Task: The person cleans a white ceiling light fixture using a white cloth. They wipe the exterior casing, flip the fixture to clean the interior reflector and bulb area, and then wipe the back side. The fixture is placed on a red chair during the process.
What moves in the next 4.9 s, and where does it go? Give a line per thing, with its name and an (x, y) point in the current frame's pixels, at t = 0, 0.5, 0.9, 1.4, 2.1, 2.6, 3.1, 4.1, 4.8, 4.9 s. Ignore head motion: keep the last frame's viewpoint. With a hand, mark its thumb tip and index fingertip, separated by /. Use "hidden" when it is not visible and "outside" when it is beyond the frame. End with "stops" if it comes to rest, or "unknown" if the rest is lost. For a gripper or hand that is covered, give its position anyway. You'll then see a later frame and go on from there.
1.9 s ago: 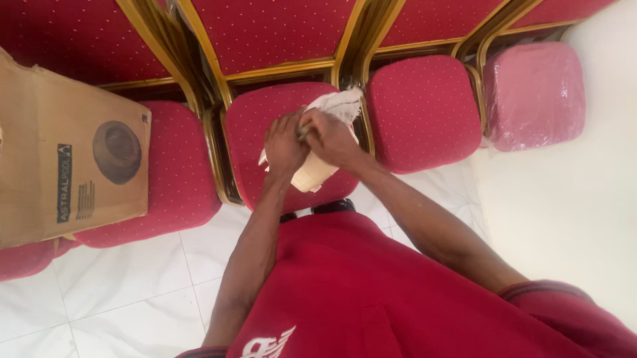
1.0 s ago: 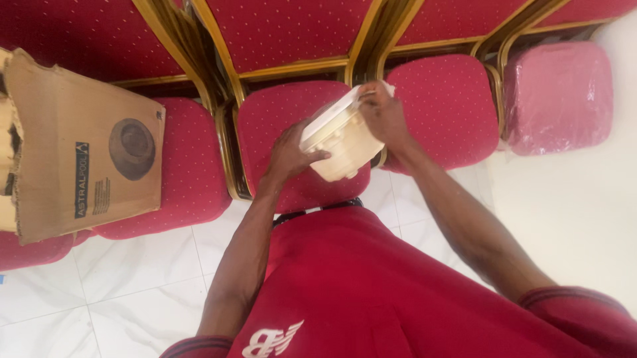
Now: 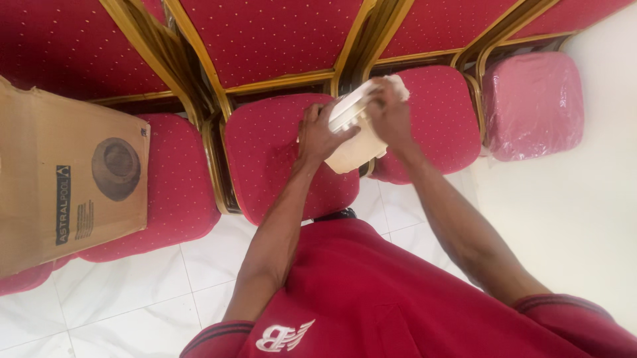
round white light fixture: (350, 129) (353, 124) (358, 119) (360, 112) (317, 154) (325, 151) (326, 154) (334, 140) (319, 152) (315, 154)
off-white cloth: (391, 88) (383, 82) (392, 77) (398, 75) (339, 117) (352, 117) (356, 118) (371, 98) (374, 117) (384, 112)
left hand: (357, 133)/(337, 99) (336, 154)/(321, 110) (344, 145)/(331, 100) (365, 132)/(345, 99) (341, 143)/(315, 117) (328, 169)/(306, 128) (335, 166)/(313, 124) (322, 165)/(303, 117) (301, 186)/(288, 144) (297, 188)/(282, 148)
right hand: (372, 104)/(373, 84) (379, 86)/(382, 72) (375, 93)/(376, 71) (374, 100)/(376, 83) (342, 129)/(342, 111) (349, 125)/(349, 113) (354, 118)/(358, 106) (371, 103)/(373, 88) (389, 115)/(396, 91) (417, 105)/(426, 89)

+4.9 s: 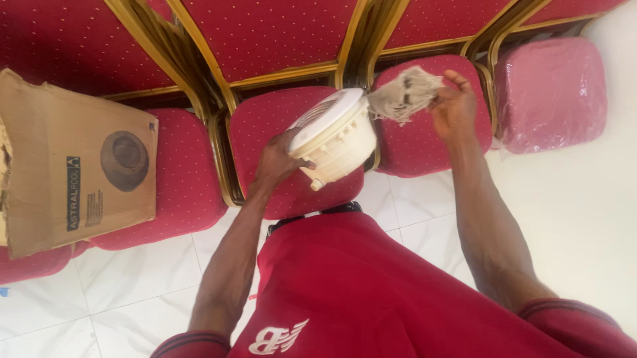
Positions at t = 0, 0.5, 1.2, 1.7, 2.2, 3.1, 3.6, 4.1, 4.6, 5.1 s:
round white light fixture: (332, 136) (338, 139) (342, 139) (358, 132) (340, 135) (378, 122) (317, 154) (319, 156) (308, 155) (325, 153)
off-white cloth: (404, 94) (363, 97) (377, 104) (398, 95) (387, 108) (417, 96) (341, 114) (346, 115) (347, 109) (396, 111)
left hand: (314, 170)/(300, 129) (325, 163)/(311, 121) (347, 147)/(324, 114) (364, 152)/(346, 105) (351, 145)/(337, 106) (373, 153)/(360, 108) (327, 153)/(299, 127) (330, 159)/(305, 128) (323, 156)/(297, 125) (345, 149)/(318, 124)
right hand: (438, 87)/(449, 71) (369, 111)/(368, 100) (355, 123)/(354, 111) (405, 99)/(404, 88) (346, 127)/(345, 115) (421, 109)/(424, 89) (345, 112)/(338, 101) (355, 110)/(349, 101) (327, 133)/(323, 120) (414, 105)/(429, 88)

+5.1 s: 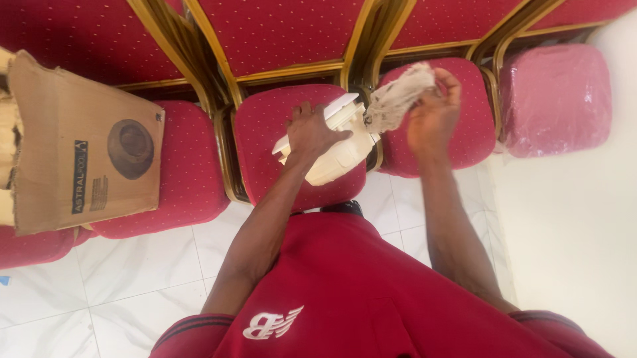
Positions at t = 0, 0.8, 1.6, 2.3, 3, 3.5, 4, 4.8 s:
round white light fixture: (328, 140) (340, 134) (368, 128) (396, 116) (387, 110) (382, 119) (392, 117) (404, 123)
off-white cloth: (400, 96) (376, 109) (415, 113) (425, 112) (467, 66) (396, 89) (411, 78) (428, 96)
left hand: (349, 137)/(322, 112) (345, 142)/(325, 109) (361, 153)/(353, 106) (368, 132)/(383, 93) (374, 98)/(342, 95) (356, 103)/(328, 112) (360, 102)/(333, 110) (374, 112)/(366, 108)
right hand: (418, 90)/(433, 73) (349, 119)/(347, 105) (388, 122)/(387, 101) (371, 122)/(375, 105) (485, 71)/(495, 55) (386, 115)/(382, 104) (426, 81)/(419, 86) (435, 105)/(428, 102)

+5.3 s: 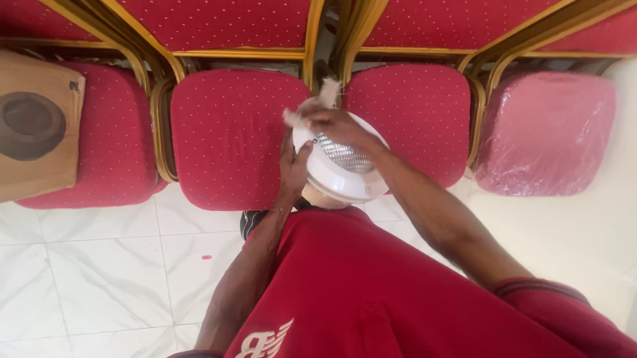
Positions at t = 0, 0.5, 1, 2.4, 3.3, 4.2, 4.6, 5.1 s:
round white light fixture: (340, 159) (337, 159) (336, 167) (247, 121) (230, 125) (222, 127) stops
off-white cloth: (314, 105) (341, 106) (330, 105) (303, 78) (233, 172) (186, 150) (244, 95) (182, 78)
left hand: (308, 145)/(302, 127) (305, 149)/(295, 126) (312, 159)/(305, 132) (230, 160)/(202, 139) (195, 163)/(187, 158) (205, 168)/(170, 149) (204, 165)/(166, 147) (204, 166)/(165, 147)
right hand: (309, 127)/(302, 119) (327, 110)/(328, 108) (333, 107)/(329, 100) (294, 92)/(309, 77) (232, 195)/(210, 182) (214, 165)/(192, 162) (265, 103)/(247, 94) (188, 89)/(172, 77)

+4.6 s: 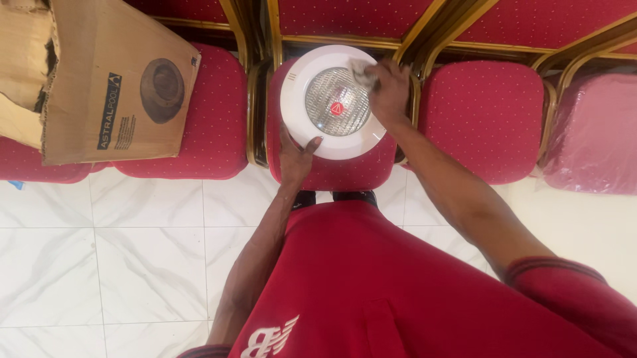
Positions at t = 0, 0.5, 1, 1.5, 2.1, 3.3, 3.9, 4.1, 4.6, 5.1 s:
round white light fixture: (335, 101) (337, 102) (339, 102) (339, 103) (340, 99) (344, 86) (350, 86) (349, 88) (349, 92) (355, 91)
off-white cloth: (362, 74) (311, 57) (395, 111) (382, 99) (357, 49) (288, 90) (353, 37) (390, 56) (346, 98) (321, 131)
left hand: (322, 138)/(282, 122) (321, 139)/(281, 123) (321, 140)/(281, 125) (321, 143)/(283, 127) (320, 139)/(281, 122) (327, 133)/(290, 120) (333, 128)/(296, 113) (331, 131)/(296, 116) (333, 132)/(298, 118) (330, 141)/(322, 131)
right hand: (380, 82)/(367, 73) (315, 67)/(301, 55) (383, 127)/(398, 113) (389, 111)/(404, 85) (367, 77)/(359, 56) (292, 107)/(286, 111) (357, 41)/(362, 41) (381, 78)/(394, 60) (353, 103)/(355, 82) (321, 120)/(311, 113)

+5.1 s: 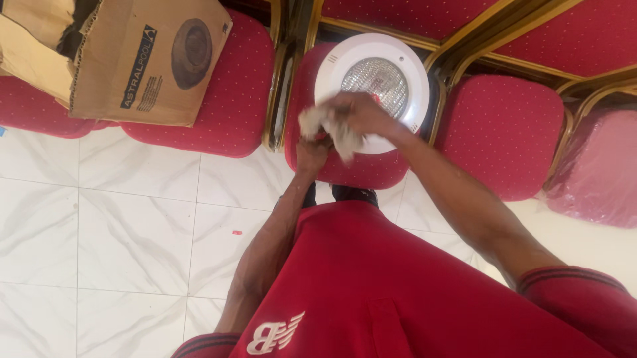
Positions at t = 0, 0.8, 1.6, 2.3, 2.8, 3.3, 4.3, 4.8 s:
off-white cloth: (330, 126) (379, 152) (423, 102) (343, 60) (411, 114) (378, 31) (400, 41) (415, 60)
left hand: (336, 138)/(330, 126) (312, 114)/(309, 109) (397, 159)/(408, 152) unknown
right hand: (332, 116)/(324, 106) (385, 152)/(371, 143) (427, 123)/(418, 102) (350, 79)/(338, 58) (409, 122)/(408, 103) (380, 55)/(368, 34) (396, 66)/(399, 43) (418, 101)/(411, 71)

